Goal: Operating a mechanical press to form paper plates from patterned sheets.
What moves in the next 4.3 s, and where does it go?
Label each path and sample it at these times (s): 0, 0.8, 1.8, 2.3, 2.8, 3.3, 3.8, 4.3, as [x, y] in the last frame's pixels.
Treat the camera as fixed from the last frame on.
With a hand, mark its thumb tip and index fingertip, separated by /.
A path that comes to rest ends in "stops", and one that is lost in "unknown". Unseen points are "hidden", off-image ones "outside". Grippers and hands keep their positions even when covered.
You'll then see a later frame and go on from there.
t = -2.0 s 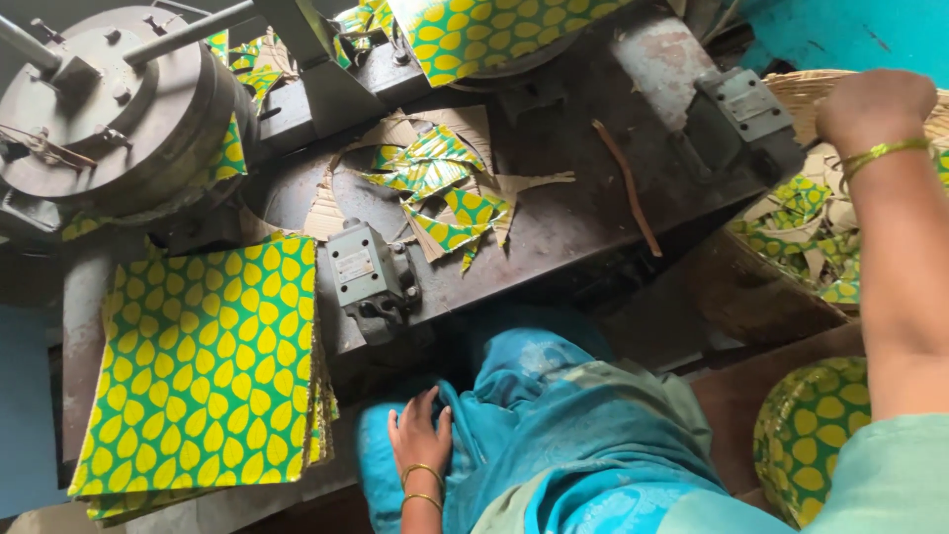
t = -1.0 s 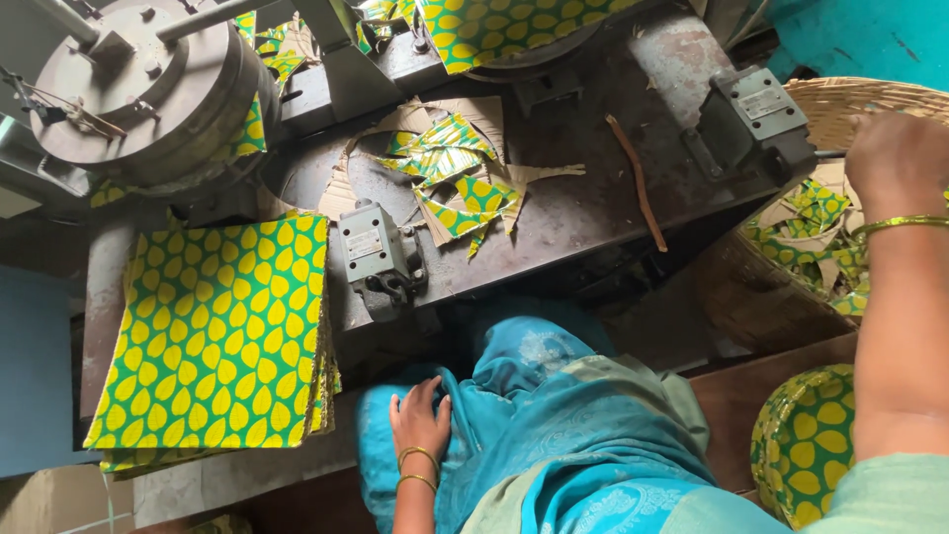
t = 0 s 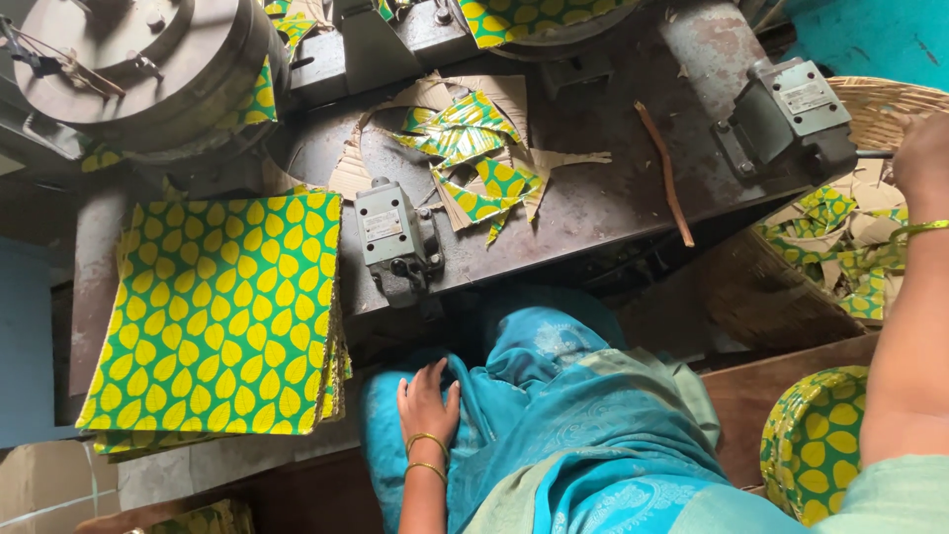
left hand: [457, 385]/[442, 361] [456, 381]/[442, 358] [458, 373]/[447, 352] [468, 392]/[458, 370] [476, 388]/[469, 366] [451, 290]/[427, 269] [358, 165]/[304, 151] [555, 353]/[560, 332]

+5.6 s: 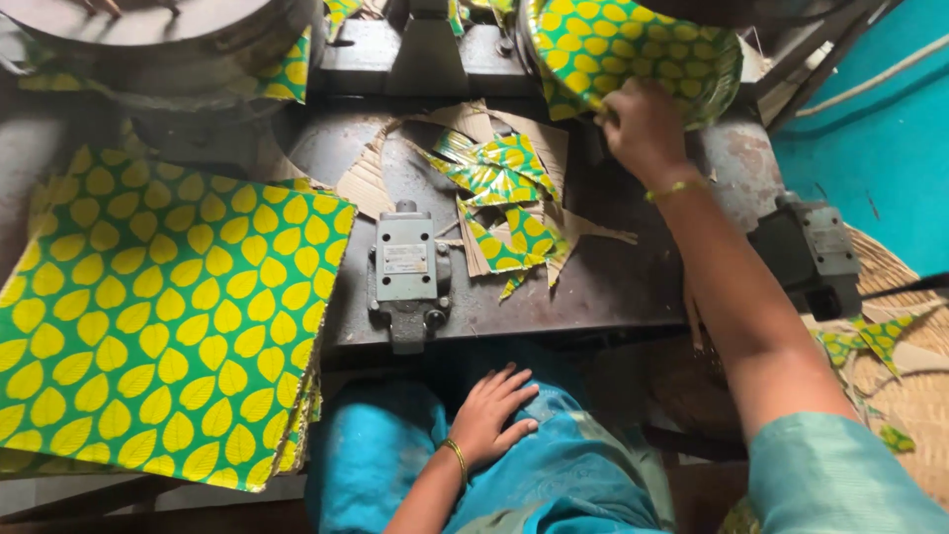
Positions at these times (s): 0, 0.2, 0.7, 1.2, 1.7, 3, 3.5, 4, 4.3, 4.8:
leaf-patterned paper plate: [630, 56] [612, 140] outside outside outside stops
green and yellow patterned sheet: [163, 311] [163, 311] [163, 311] [163, 311] [161, 310] [673, 457] [715, 171] [618, 90] [574, 80] [589, 82]
left hand: [535, 425]/[535, 388] [536, 424]/[537, 385] [429, 372]/[424, 357] [458, 393]/[467, 378] [280, 412]/[217, 394] unknown
right hand: [601, 123]/[609, 113] [596, 237]/[597, 228] [939, 519]/outside [707, 531]/[736, 529] [703, 495]/[727, 498] [862, 515]/[882, 516] [775, 246]/[763, 234] [543, 152]/[546, 99] [537, 110]/[525, 67] [504, 119]/[534, 73]

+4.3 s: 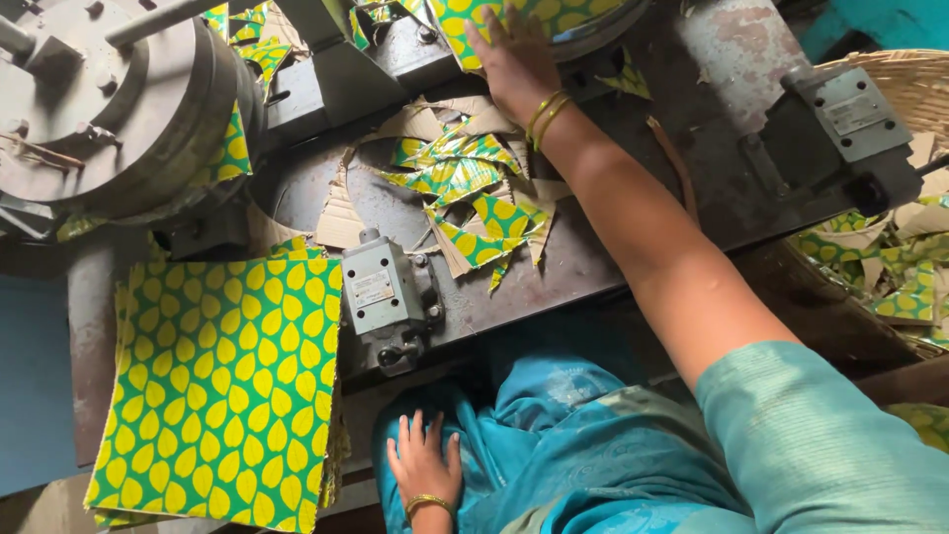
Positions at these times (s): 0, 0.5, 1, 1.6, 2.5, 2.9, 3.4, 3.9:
black control lever: [934, 165] [934, 165] [930, 150] [941, 168] outside stops
left hand: [454, 437]/[437, 414] [454, 433]/[438, 412] [459, 435]/[443, 414] [466, 447]/[451, 422] stops
right hand: [494, 62]/[468, 22] [457, 84]/[475, 26] outside [931, 11]/[904, 45] outside outside stops

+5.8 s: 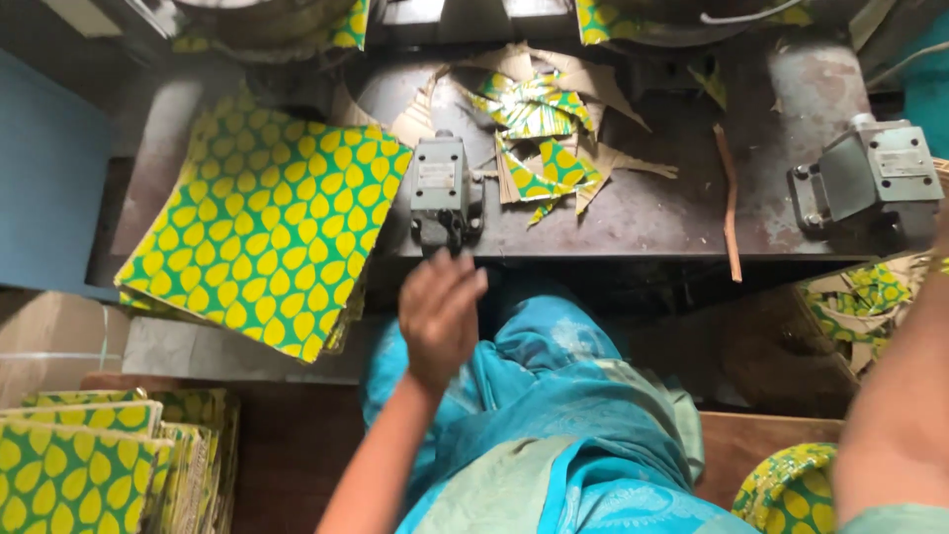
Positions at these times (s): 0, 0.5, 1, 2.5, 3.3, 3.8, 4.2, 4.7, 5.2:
leaf-patterned paper plate: [348, 25] [348, 25] [348, 25] [348, 25] [348, 25] [348, 25] outside [185, 131] [242, 223]
patterned paper offcut: hidden hidden [591, 30] [513, 9] stops
patterned paper offcut: hidden hidden hidden [775, 2] [629, 118] stops
left hand: [470, 286]/[481, 270] [503, 131]/[471, 94] [497, 128]/[469, 97] [484, 112]/[471, 91] [472, 157]/[462, 143] [506, 310]/[509, 303] [556, 307]/[547, 292] [557, 301]/[549, 289] [496, 322]/[496, 303]
right hand: [895, 171]/[905, 160] [611, 171]/[607, 164] [590, 51]/[579, 65] [814, 9]/[798, 27] [712, 187]/[736, 170] [406, 110]/[388, 59] [316, 58]/[304, 8] [228, 238]/[195, 186] [343, 284]/[326, 270]

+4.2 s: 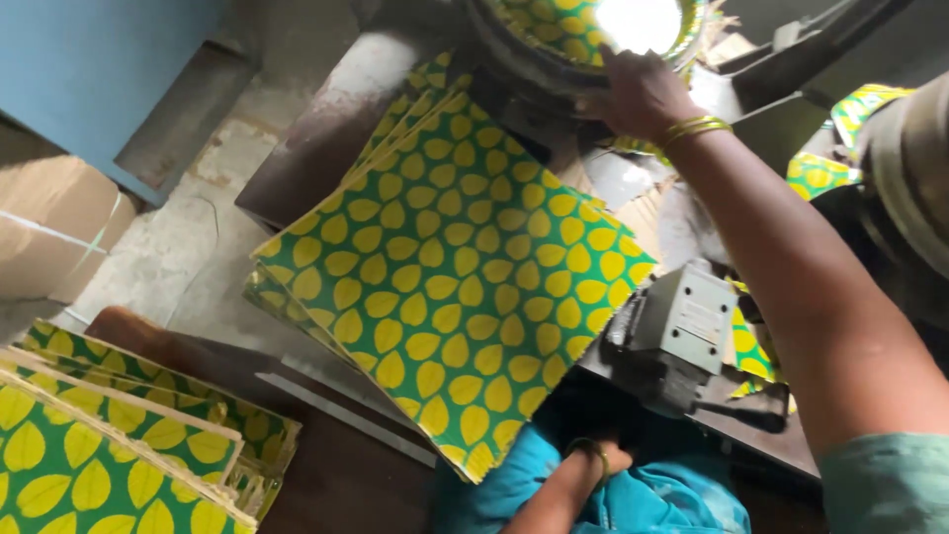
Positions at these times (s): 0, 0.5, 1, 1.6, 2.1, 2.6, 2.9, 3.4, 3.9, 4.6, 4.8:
leaf-patterned paper plate: [593, 22] [490, 170] [459, 286] [463, 295] [502, 356] [692, 446] outside outside outside stops
green and yellow patterned sheet: [452, 274] [452, 274] [452, 274] [452, 274] [452, 274] [452, 274] [452, 274] [452, 274] [452, 274] [439, 237] [427, 249]
triangular paper offcut: hidden hidden [556, 130] [560, 151] [572, 140] [722, 244] hidden hidden hidden hidden hidden
left hand: [636, 452]/[623, 423] [643, 450]/[629, 423] [639, 499]/[641, 473] [556, 376]/[547, 347] [530, 433]/[543, 408] outside outside outside [495, 396]/[462, 337] [408, 378]/[425, 350] [395, 373]/[417, 351]
right hand: [586, 110]/[608, 52] [455, 318]/[442, 229] [529, 409]/[514, 379] [647, 439]/[643, 428] [622, 230]/[642, 203] [869, 529]/outside outside outside outside outside outside/[681, 530]

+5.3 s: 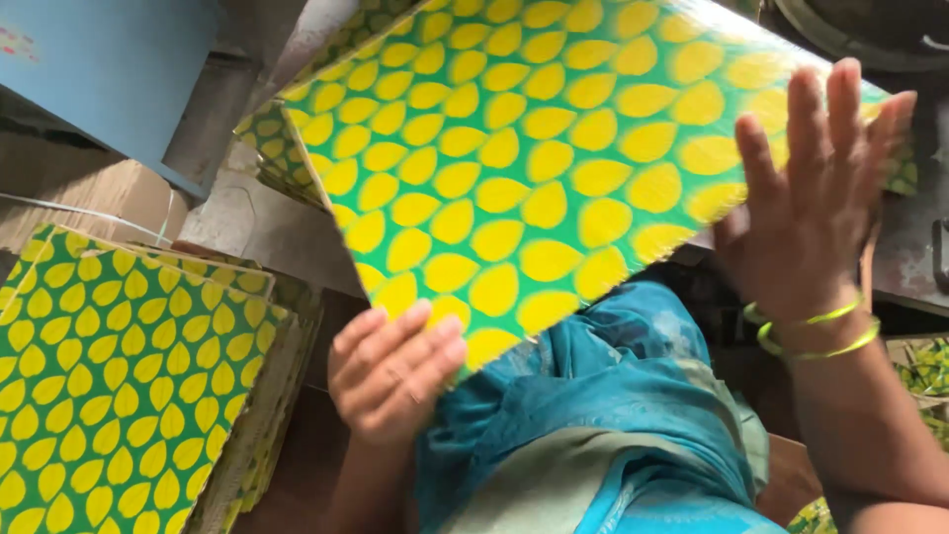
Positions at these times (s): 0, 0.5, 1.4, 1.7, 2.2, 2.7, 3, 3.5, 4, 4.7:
green and yellow patterned sheet: [541, 163] [520, 169] outside outside outside outside stops
stack of patterned sheets: [289, 141] [289, 141] [289, 141] [289, 141] [289, 141] [289, 141] [289, 141] [386, 137] [348, 135] [366, 98]
black control lever: [628, 190] [628, 190] [628, 190] [628, 190] [628, 190] [610, 195] [619, 197] [610, 198] [599, 215] [615, 202]
left hand: [447, 347]/[456, 340] [393, 300]/[369, 276] [613, 310]/[607, 297] [616, 313]/[610, 301] [614, 309]/[607, 296] [568, 282]/[560, 268] [397, 309]/[408, 293] [382, 211]/[387, 205] [342, 210]/[336, 210] [416, 284]/[377, 278]
right hand: [705, 177]/[738, 135] [763, 136]/[749, 127] outside outside outside [595, 162]/[591, 156] [616, 102]/[619, 108] [602, 149]/[591, 145] [576, 220]/[583, 226] [615, 204]/[619, 203]

